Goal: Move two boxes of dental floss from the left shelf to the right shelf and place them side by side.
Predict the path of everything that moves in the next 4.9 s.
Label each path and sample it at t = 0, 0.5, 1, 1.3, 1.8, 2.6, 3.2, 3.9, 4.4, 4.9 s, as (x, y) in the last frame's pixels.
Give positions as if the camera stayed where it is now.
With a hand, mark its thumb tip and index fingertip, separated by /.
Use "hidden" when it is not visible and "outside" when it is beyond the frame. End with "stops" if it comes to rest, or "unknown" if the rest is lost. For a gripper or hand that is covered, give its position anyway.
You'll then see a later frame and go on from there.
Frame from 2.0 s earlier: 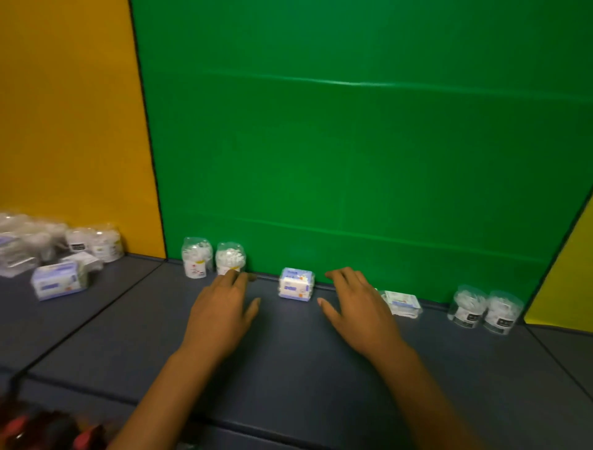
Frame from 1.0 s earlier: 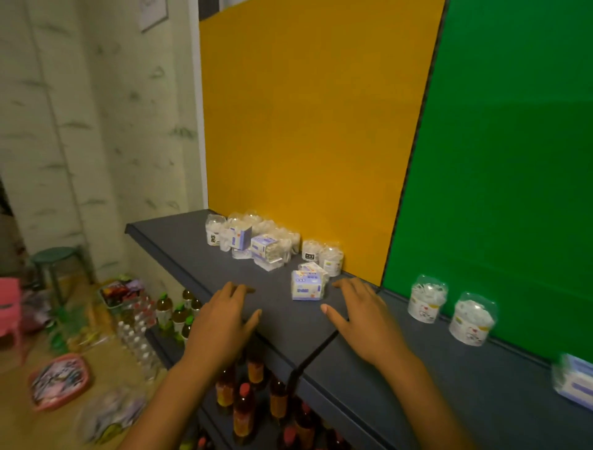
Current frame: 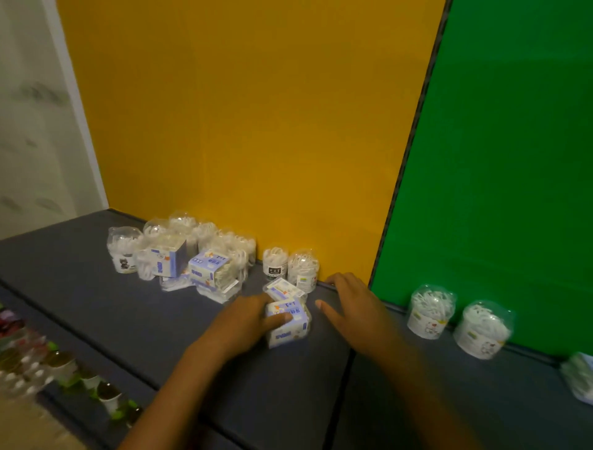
blue-labeled dental floss pack: (288, 322) (266, 305) (211, 267) (211, 273) (259, 280) outside outside outside outside outside
flat clear dental floss box: (284, 290) (283, 292) (282, 293) (285, 295) (330, 296) outside outside outside outside outside
left hand: (289, 314)/(277, 307) (267, 310)/(263, 289) (204, 268)/(206, 254) (203, 274)/(196, 266) (251, 281)/(251, 278) outside outside outside outside outside
right hand: (317, 297)/(325, 278) (307, 293)/(316, 276) (276, 299)/(288, 280) (278, 305)/(290, 284) (331, 316)/(339, 284) outside outside outside outside outside

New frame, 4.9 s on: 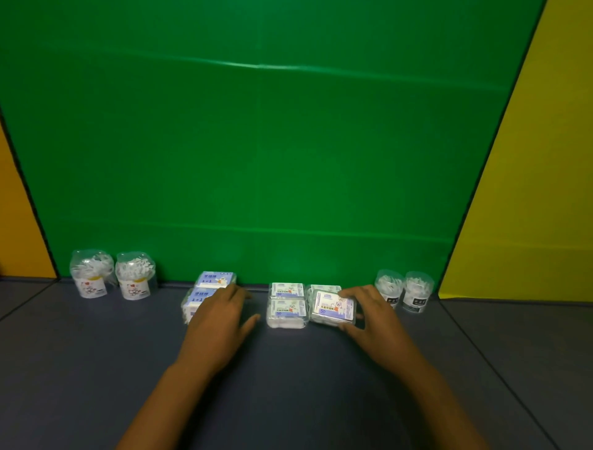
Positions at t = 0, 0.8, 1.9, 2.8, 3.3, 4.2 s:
left hand: (260, 313)/(252, 293) (251, 316)/(248, 296) outside outside outside outside
right hand: (340, 324)/(339, 294) (335, 319)/(330, 304) outside outside outside outside

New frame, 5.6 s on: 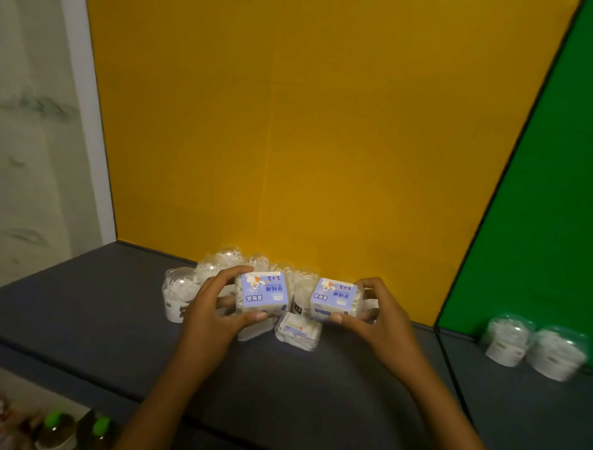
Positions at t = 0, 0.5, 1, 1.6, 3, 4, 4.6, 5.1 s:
blue-labeled dental floss pack: (262, 292) (424, 353) outside outside outside outside outside outside
blue-labeled dental floss pack: (335, 299) (509, 371) outside outside outside outside outside outside
left hand: (264, 317)/(254, 272) (429, 389)/(410, 328) outside outside outside outside outside outside/(582, 353)
right hand: (330, 318)/(351, 291) (529, 415)/(548, 369) outside outside outside outside outside outside

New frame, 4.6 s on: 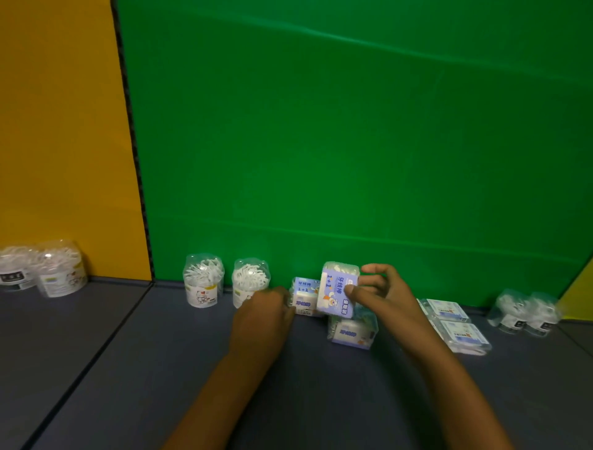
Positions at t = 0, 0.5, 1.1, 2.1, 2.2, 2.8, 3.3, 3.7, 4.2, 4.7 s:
blue-labeled dental floss pack: (338, 289) (300, 324) (304, 317) stops
left hand: (294, 298)/(289, 290) (235, 294)/(237, 283) (224, 306)/(223, 289) outside outside outside outside outside outside outside
right hand: (346, 290)/(358, 273) (294, 309)/(291, 297) (306, 297)/(304, 279) outside/(62, 336) outside outside outside outside outside outside

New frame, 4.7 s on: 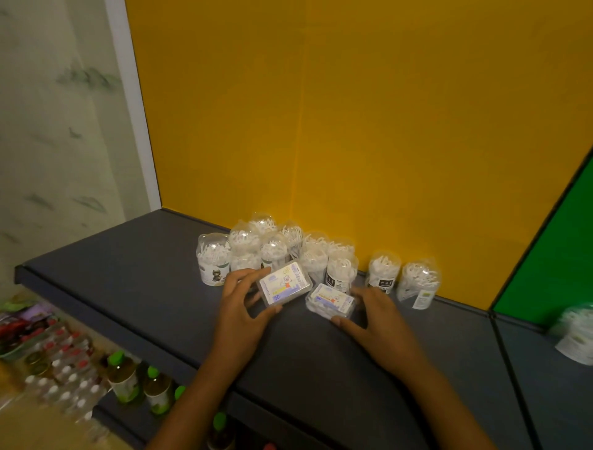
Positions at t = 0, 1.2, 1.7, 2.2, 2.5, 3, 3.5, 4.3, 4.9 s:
flat clear dental floss box: (284, 283) (510, 395) hidden hidden outside outside outside outside outside
flat clear dental floss box: (332, 302) outside hidden hidden hidden outside outside outside outside
left hand: (279, 305)/(270, 268) outside/(515, 383) unknown
right hand: (334, 317)/(349, 287) outside unknown

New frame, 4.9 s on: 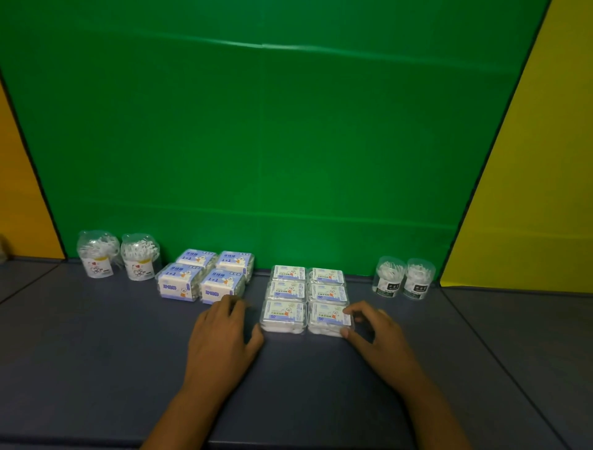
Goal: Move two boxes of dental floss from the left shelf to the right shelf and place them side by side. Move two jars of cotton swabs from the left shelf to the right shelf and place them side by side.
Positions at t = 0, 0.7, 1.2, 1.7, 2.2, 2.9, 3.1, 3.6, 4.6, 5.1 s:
flat clear dental floss box: (330, 318) (291, 349) (239, 390) hidden hidden hidden hidden hidden hidden hidden
left hand: (258, 329)/(246, 311) (169, 326)/(162, 298) outside outside outside outside outside outside outside outside
right hand: (342, 330)/(344, 315) (268, 306)/(280, 281) outside/(39, 339) outside outside outside outside outside outside outside

